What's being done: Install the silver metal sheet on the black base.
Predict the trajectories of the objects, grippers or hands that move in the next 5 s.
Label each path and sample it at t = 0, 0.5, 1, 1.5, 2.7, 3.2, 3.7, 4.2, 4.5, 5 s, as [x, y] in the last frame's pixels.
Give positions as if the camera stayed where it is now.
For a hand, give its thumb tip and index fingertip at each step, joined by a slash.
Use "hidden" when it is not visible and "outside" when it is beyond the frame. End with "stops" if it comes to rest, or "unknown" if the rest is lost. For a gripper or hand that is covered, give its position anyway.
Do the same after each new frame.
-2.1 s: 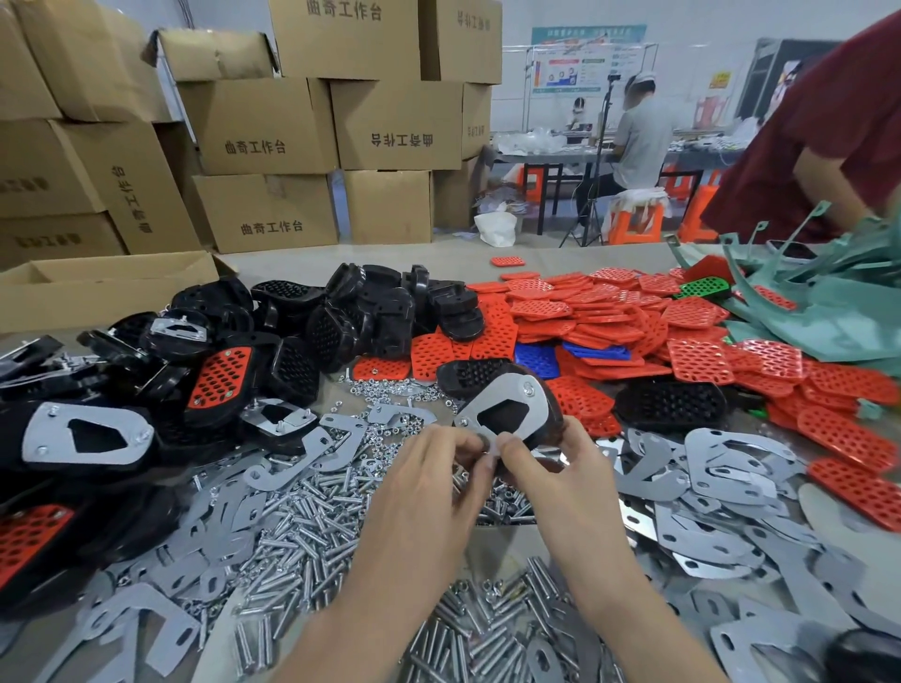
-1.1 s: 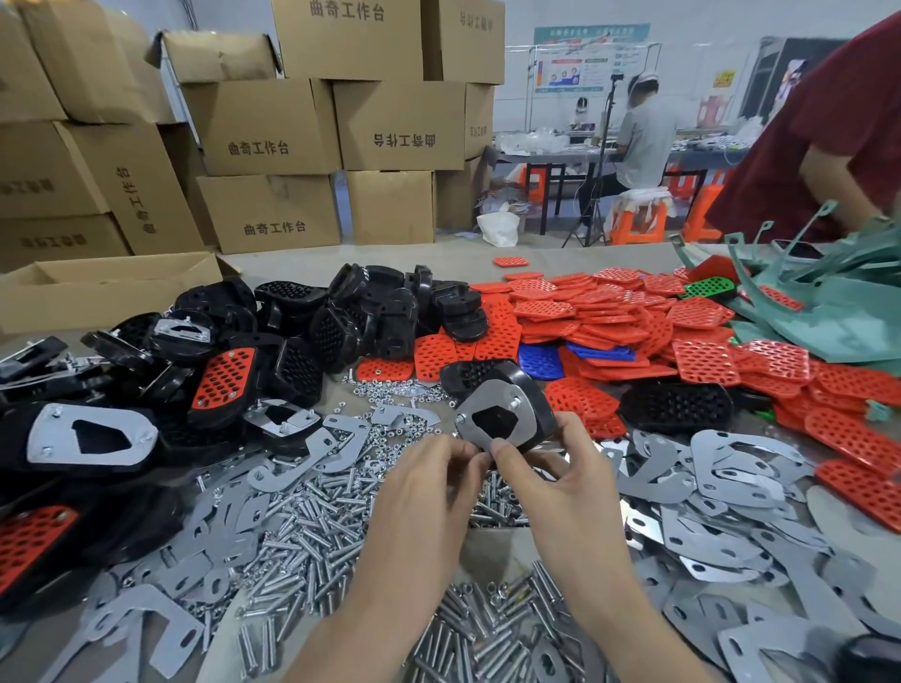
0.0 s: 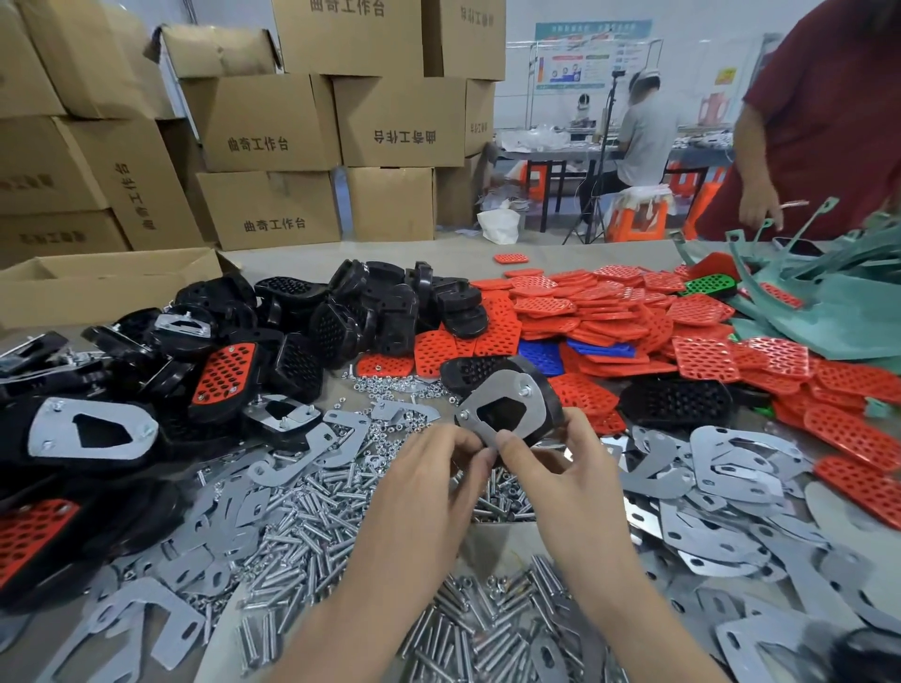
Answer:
left hand: [499, 459]/[488, 459] [493, 459]/[487, 460] [483, 444]/[486, 473] [506, 466]/[503, 451] [495, 452]/[491, 473] [494, 469]/[503, 462] [477, 439]/[482, 472] [493, 470]/[499, 459] [483, 435]/[485, 458] [469, 445]/[487, 467]
right hand: [497, 432]/[515, 428] [497, 432]/[511, 426] [489, 440]/[502, 426] [508, 425]/[521, 413] [490, 439]/[504, 431] [500, 437]/[514, 429] [486, 443]/[501, 429] [501, 432]/[515, 424] [491, 438]/[509, 430] [481, 445]/[497, 430]

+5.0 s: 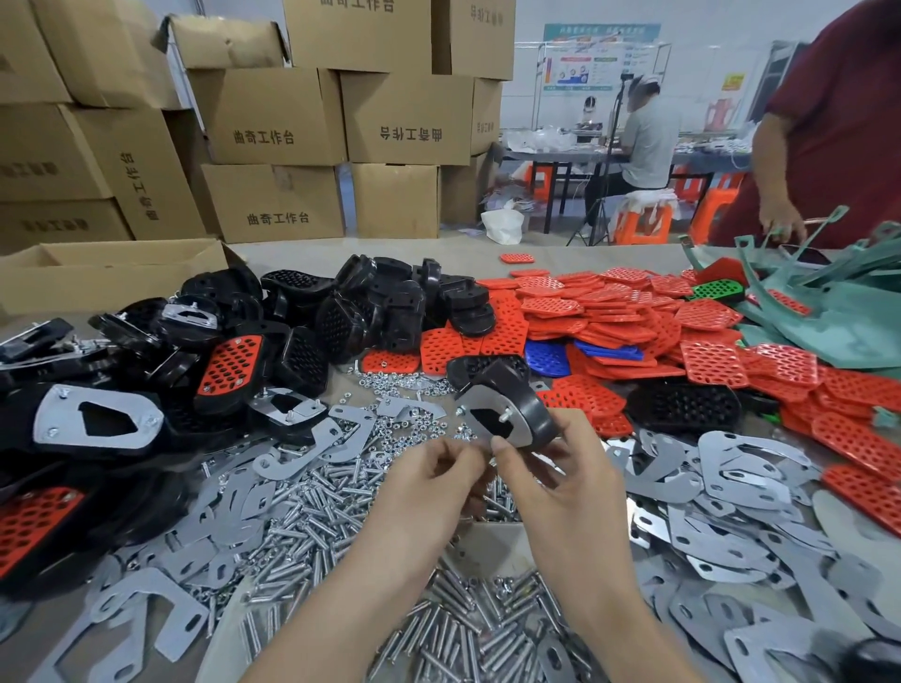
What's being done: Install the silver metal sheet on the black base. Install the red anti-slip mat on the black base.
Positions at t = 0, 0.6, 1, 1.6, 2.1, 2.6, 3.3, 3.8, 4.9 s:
black base with silver metal plate: [507, 408] [527, 401] [512, 425] [93, 320] [41, 318] [34, 339] hidden hidden hidden
black perforated base: [476, 369] [476, 369] [476, 369] [476, 369] [476, 369] [476, 369] [487, 369] [498, 400] [642, 379]
red perforated anti-slip mat: [587, 396] [587, 396] [587, 396] [587, 396] [587, 396] [587, 396] [587, 396] [587, 396] [557, 401]
left hand: [478, 444]/[496, 467] [508, 456]/[499, 457] [472, 415]/[467, 396] [88, 337]/[113, 356] [12, 307]/[4, 325] [244, 297]/[243, 295] [471, 363]/[454, 379] [469, 355]/[481, 361] [563, 409]/[534, 380]
right hand: [491, 444]/[509, 430] [513, 434]/[528, 423] [522, 424]/[508, 406] [303, 395]/[286, 388] [359, 387]/[338, 380] [411, 368]/[396, 359] [520, 391]/[515, 373] [516, 380]/[501, 378] [633, 415]/[625, 378]

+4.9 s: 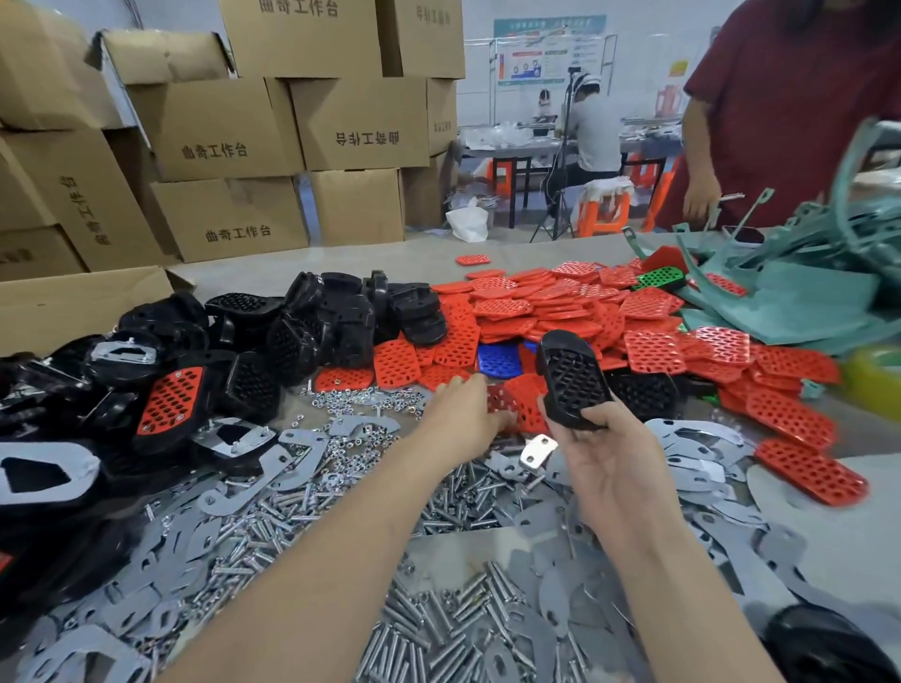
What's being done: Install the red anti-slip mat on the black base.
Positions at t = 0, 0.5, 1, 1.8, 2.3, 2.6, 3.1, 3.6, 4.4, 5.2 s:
black perforated base: [573, 379] [529, 386] [477, 417] [464, 428] [457, 428] [457, 427] [457, 428] [460, 434] [444, 447] [456, 436]
red perforated anti-slip mat: [515, 400] [415, 416] [415, 435] [393, 429] [355, 414] [354, 398] [379, 400] [419, 423] [432, 442] [410, 420]
left hand: [513, 410]/[485, 384] [396, 414]/[411, 426] [383, 430]/[403, 423] [361, 426]/[383, 436] [333, 419]/[348, 426] [361, 433]/[357, 415] [371, 429]/[372, 410] [381, 432]/[380, 402] [395, 433]/[401, 402] [364, 425]/[369, 402]
right hand: [572, 413]/[564, 376] [544, 402]/[535, 391] [502, 407]/[484, 412] [486, 419]/[467, 414] [487, 418]/[472, 412] [488, 418]/[471, 413] [487, 422]/[471, 413] [471, 450]/[454, 419] [469, 452]/[441, 431] [478, 445]/[455, 428]

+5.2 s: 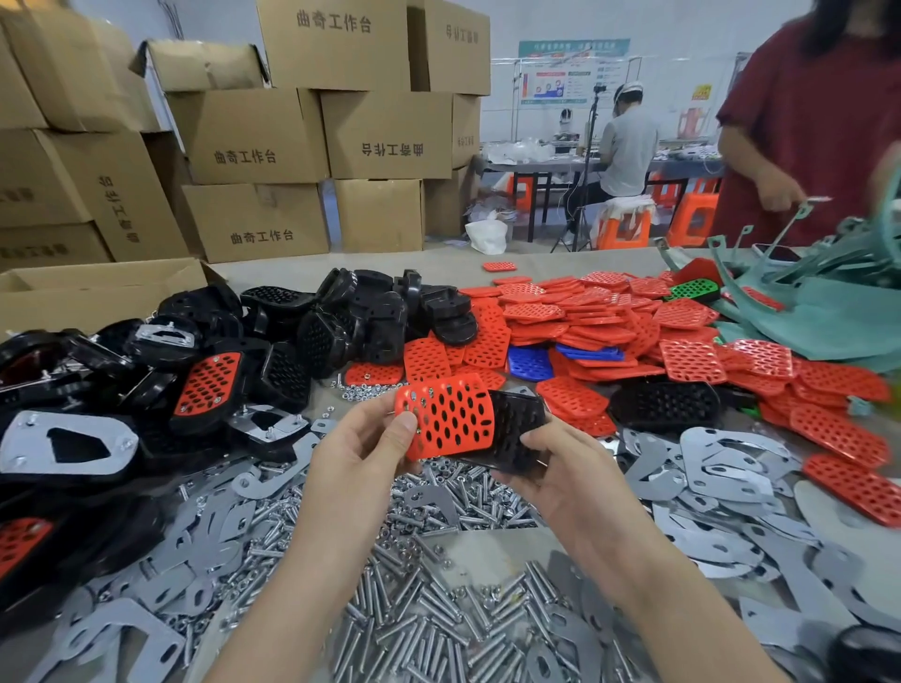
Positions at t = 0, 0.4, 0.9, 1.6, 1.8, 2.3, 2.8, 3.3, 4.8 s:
black perforated base: [501, 428] [499, 429] [491, 427] [466, 424] [475, 419] [493, 408] [480, 416] [467, 430] [482, 448]
red perforated anti-slip mat: [445, 415] [425, 419] [427, 419] [357, 384] [378, 388] [477, 435] [480, 429] [473, 445] [490, 466]
left hand: [404, 415]/[413, 390] [385, 412]/[398, 394] [380, 403]/[392, 386] [329, 399]/[319, 383] [374, 405]/[374, 387] [458, 434]/[453, 445] [469, 435]/[456, 430] [444, 406]/[450, 397] [463, 432]/[472, 400]
right hand: [518, 442]/[494, 424] [512, 449]/[495, 419] [508, 459]/[483, 416] [505, 468]/[477, 400] [503, 466]/[480, 401] [499, 430]/[482, 408] [496, 438]/[475, 426] [492, 456]/[470, 434] [498, 418]/[474, 419]

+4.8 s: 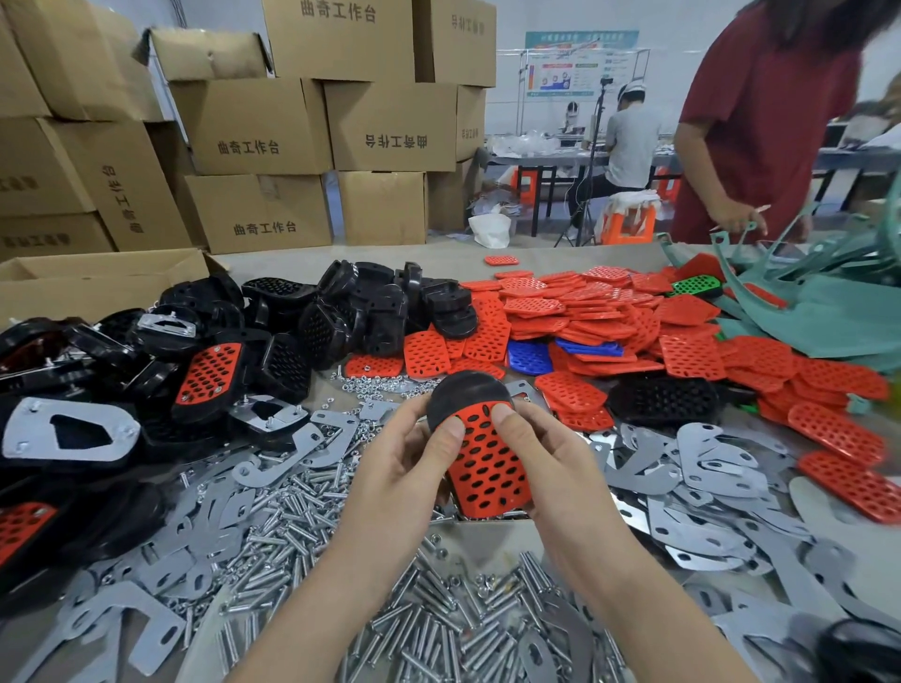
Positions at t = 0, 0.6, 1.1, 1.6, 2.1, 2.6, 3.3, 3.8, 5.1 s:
black perforated base: [479, 439] [482, 427] [467, 419] [464, 418] [492, 405] [497, 431] [477, 453] [469, 454] [470, 460]
red perforated anti-slip mat: [486, 458] [487, 447] [471, 436] [467, 437] [491, 414] [492, 431] [467, 452] [465, 442] [472, 448]
left hand: [459, 424]/[470, 392] [467, 424]/[478, 434] [473, 412]/[478, 417] [451, 420]/[471, 432] [486, 435]/[492, 425] [439, 411]/[477, 407] [471, 435]/[473, 425] [459, 425]/[471, 420] [453, 414]/[479, 425]
right hand: [494, 411]/[471, 411] [512, 400]/[482, 404] [491, 417]/[464, 435] [481, 422]/[458, 426] [504, 404]/[465, 416] [499, 416]/[467, 409] [480, 427]/[473, 404] [476, 419]/[457, 418] [506, 395]/[462, 415]

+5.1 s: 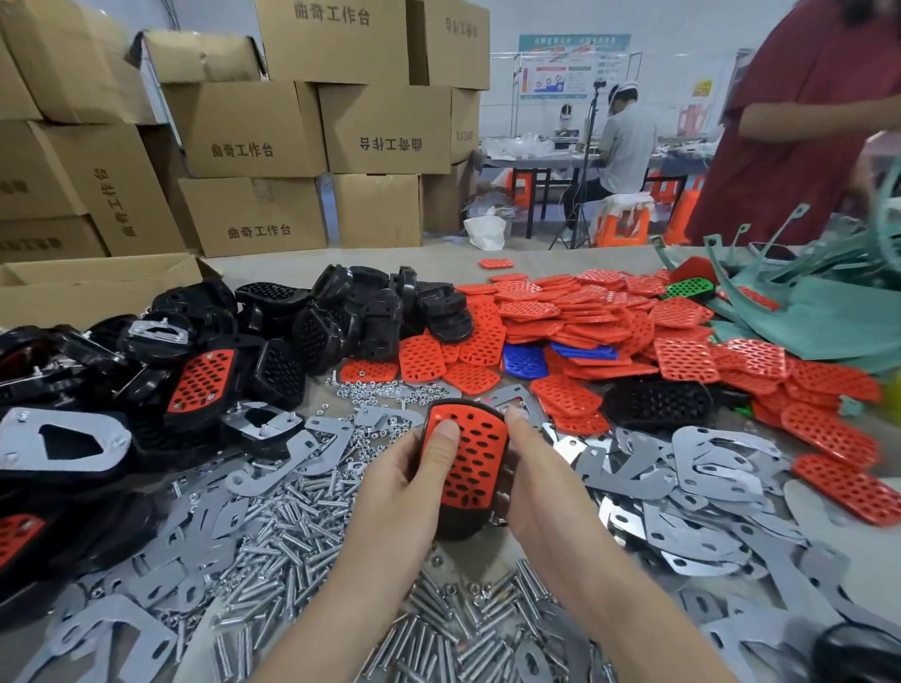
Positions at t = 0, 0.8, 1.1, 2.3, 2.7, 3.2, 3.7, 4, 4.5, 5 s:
black perforated base: [465, 468] [466, 477] [476, 486] [460, 481] [474, 481] [479, 483] [468, 492] [469, 489] [489, 469] [488, 471]
red perforated anti-slip mat: [466, 455] [468, 460] [476, 476] [460, 474] [474, 468] [478, 470] [465, 483] [468, 479] [487, 460] [487, 464]
left hand: [447, 422]/[473, 432] [450, 420]/[465, 414] [454, 430]/[474, 424] [438, 423]/[459, 432] [440, 415]/[465, 417] [448, 406]/[478, 418] [421, 423]/[463, 438] [425, 414]/[461, 432] [483, 457]/[484, 394] [483, 469]/[479, 421]
right hand: [501, 402]/[457, 421] [479, 412]/[452, 411] [477, 427]/[462, 419] [451, 456]/[450, 441] [483, 430]/[463, 428] [482, 419]/[468, 419] [449, 435]/[451, 439] [451, 432]/[453, 438] [518, 395]/[478, 415] [518, 408]/[477, 408]

